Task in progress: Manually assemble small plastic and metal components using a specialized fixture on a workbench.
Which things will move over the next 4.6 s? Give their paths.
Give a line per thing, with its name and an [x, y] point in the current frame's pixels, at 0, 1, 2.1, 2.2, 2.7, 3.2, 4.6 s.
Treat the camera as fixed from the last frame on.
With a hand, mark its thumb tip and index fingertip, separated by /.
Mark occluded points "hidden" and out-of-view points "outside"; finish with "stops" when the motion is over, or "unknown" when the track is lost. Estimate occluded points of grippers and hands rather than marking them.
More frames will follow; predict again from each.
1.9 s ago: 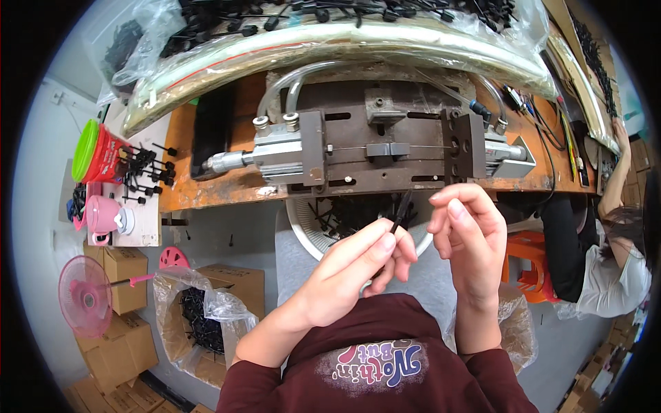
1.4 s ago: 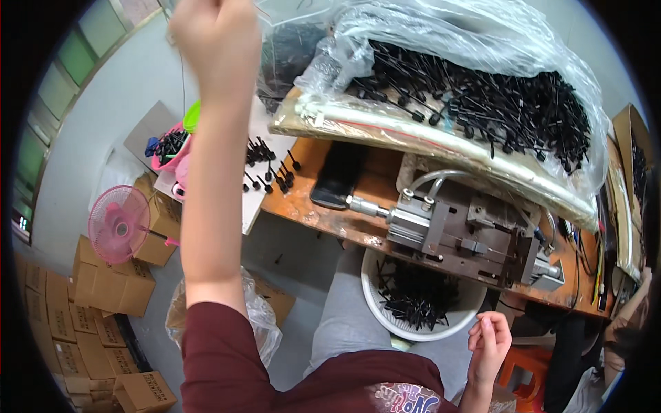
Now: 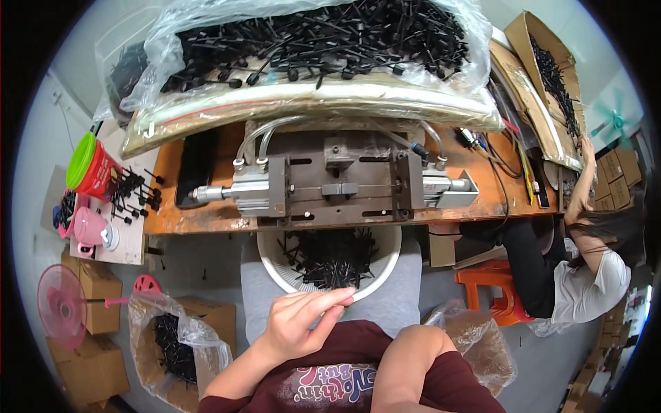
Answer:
bunch of black plastic stems: hidden hidden outside outside [428, 2] [411, 190] [380, 245]
left hand: [340, 308]/[349, 289] [330, 298]/[341, 281] [330, 291]/[337, 277] [330, 291]/[337, 276] [320, 272]/[318, 246] [351, 280]/[359, 248] [372, 266]/[365, 235]
right hand: outside [314, 50]/[310, 36] [340, 22]/[354, 11] [346, 18]/[363, 10] outside [388, 186]/[382, 184] [370, 248]/[371, 223]

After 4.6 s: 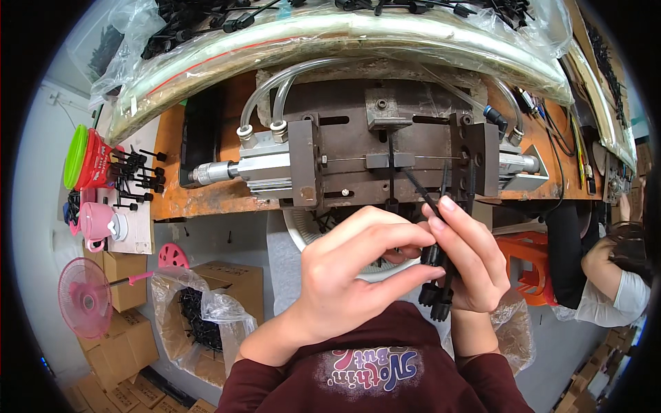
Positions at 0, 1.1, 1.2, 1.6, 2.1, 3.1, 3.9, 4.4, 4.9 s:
bunch of black plastic stems: [442, 243] [489, 226] [486, 227] [474, 237] [502, 264] [498, 258] [476, 238] [484, 258] hidden
black plastic stem with cap: hidden [390, 156] [391, 169] hidden hidden hidden hidden hidden hidden
black plastic stem with cap: hidden hidden hidden [424, 194] [392, 157] hidden hidden hidden hidden
black plastic stem with cap: hidden hidden hidden hidden hidden hidden [398, 185] [392, 156] hidden
left hand: [431, 271]/[427, 233] [391, 223]/[393, 198] [410, 240]/[413, 212] [413, 260]/[424, 235] [392, 224]/[395, 201] [388, 226]/[395, 204] [400, 254]/[408, 225] [396, 223]/[397, 198] [402, 268]/[407, 241]
right hand: [427, 243]/[434, 215] [469, 223]/[473, 199] [464, 224]/[467, 200] [454, 228]/[448, 201] [458, 232]/[475, 218] [469, 243]/[506, 235] [456, 219]/[456, 196] [459, 233]/[478, 225] [449, 225]/[468, 206]

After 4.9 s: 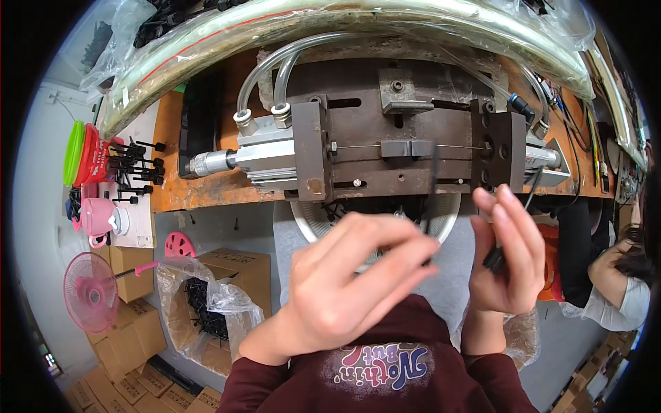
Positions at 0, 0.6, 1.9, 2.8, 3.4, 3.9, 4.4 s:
black plastic stem with cap: [431, 201] [408, 141] hidden hidden hidden hidden hidden
black plastic stem with cap: [508, 232] [465, 233] [411, 162] hidden hidden hidden hidden
bunch of black plastic stems: hidden hidden hidden hidden hidden [548, 29] [540, 124]
left hand: [418, 268]/[425, 240] [407, 214]/[410, 192] [396, 295]/[392, 280] [394, 298]/[393, 280] [412, 317]/[424, 248] [419, 178]/[380, 69] [373, 231]/[378, 182]
right hand: [469, 222]/[493, 204] [436, 258]/[462, 236] outside outside unknown

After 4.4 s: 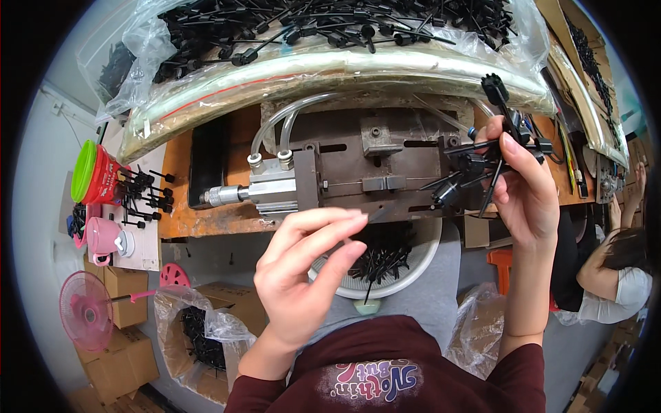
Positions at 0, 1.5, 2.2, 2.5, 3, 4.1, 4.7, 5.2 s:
bunch of black plastic stems: [491, 150] [439, 249] [500, 240] [459, 256] [481, 228] [449, 246] [505, 212] [481, 234]
black plastic stem with cap: hidden [397, 240] [384, 179] [386, 197] hidden hidden hidden hidden
black plastic stem with cap: hidden hidden hidden hidden hidden [418, 268] [384, 184] [384, 182]
left hand: [357, 249]/[359, 209] [382, 271]/[389, 228] [391, 240]/[387, 219] [427, 299]/[426, 256] [401, 294]/[406, 263] [408, 288]/[401, 233] [388, 252]/[388, 228] [399, 249]/[399, 217]
right hand: [507, 136]/[482, 124] [430, 255]/[432, 240] [477, 260]/[511, 242] [434, 255]/[443, 255] [452, 229]/[471, 222] [469, 243]/[465, 228] [518, 215]/[510, 200] [489, 229]/[486, 220]

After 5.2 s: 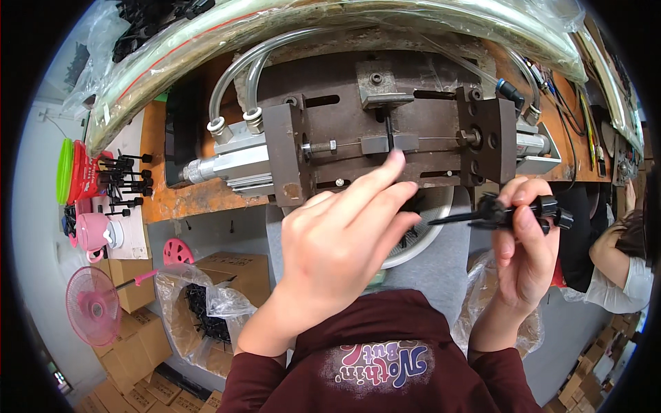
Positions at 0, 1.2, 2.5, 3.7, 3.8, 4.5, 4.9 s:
bunch of black plastic stems: [511, 215] [531, 225] [518, 218] [511, 264] [510, 264] hidden hidden
black plastic stem with cap: hidden hidden hidden hidden hidden [393, 157] [391, 138]
black plastic stem with cap: hidden hidden hidden hidden hidden [494, 276] [494, 237]
left hand: [409, 226]/[409, 188] [381, 211]/[394, 189] [385, 208]/[389, 187] [391, 212]/[396, 189] [392, 212]/[396, 189] [390, 233]/[399, 203] [388, 213]/[394, 188]
right hand: [521, 211]/[517, 197] [507, 236]/[536, 221] [480, 221]/[506, 201] [460, 280]/[516, 257] [460, 277]/[515, 258] [430, 312]/[492, 220] [450, 284]/[487, 241]

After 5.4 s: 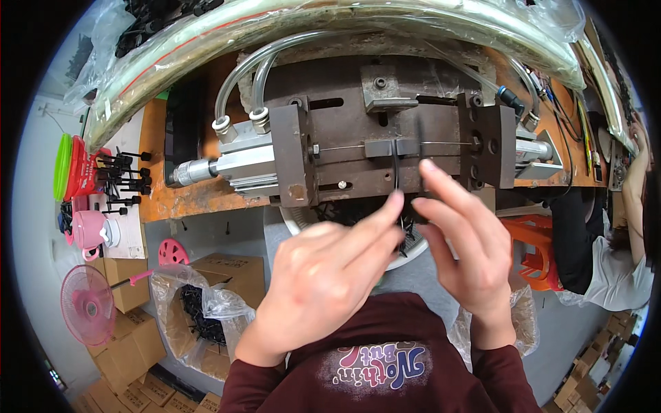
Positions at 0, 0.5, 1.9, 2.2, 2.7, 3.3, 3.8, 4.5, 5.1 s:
left hand: [385, 261]/[391, 239] [374, 289]/[375, 276] [355, 251]/[355, 239] [349, 236]/[354, 224] [462, 313]/[478, 304] unknown
right hand: [427, 227]/[425, 202] [396, 232]/[396, 208] [364, 243]/[369, 241] [356, 247]/[361, 244] [354, 233]/[354, 229] [368, 268]/[370, 264] outside [462, 80]/[487, 8] outside

